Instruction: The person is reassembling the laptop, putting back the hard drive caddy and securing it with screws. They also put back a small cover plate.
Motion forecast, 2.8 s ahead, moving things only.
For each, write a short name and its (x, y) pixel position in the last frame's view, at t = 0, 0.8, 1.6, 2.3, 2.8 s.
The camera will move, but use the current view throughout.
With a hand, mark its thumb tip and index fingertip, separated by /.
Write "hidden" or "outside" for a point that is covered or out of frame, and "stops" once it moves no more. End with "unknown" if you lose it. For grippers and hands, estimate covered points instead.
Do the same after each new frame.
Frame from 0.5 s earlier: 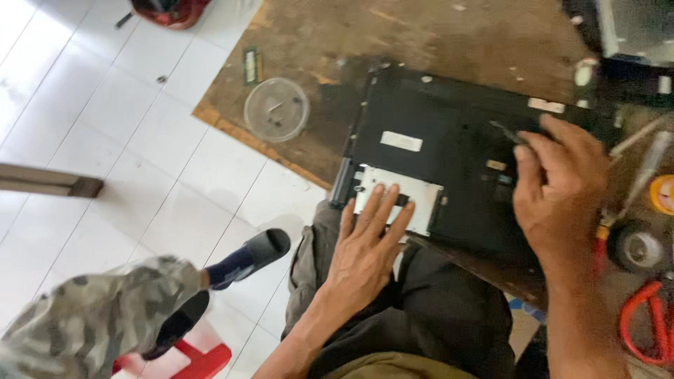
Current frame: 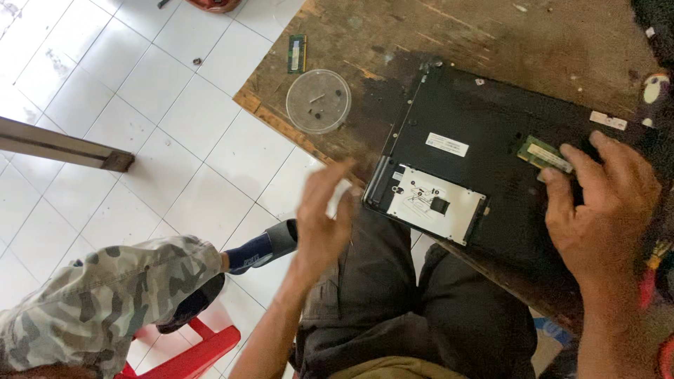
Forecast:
green RAM module with cream label: (546, 156) (553, 154) (556, 154) (560, 159) (560, 159)
dark green RAM module: (297, 54) (301, 45) (527, 159) stops
left hand: (347, 194)/(352, 170) (304, 54)/(288, 51) (515, 163)/(524, 134) (442, 256)/(454, 211) (438, 264)/(449, 228)
right hand: (548, 173)/(565, 153) (551, 174)/(576, 151) (586, 169)/(593, 154) outside outside

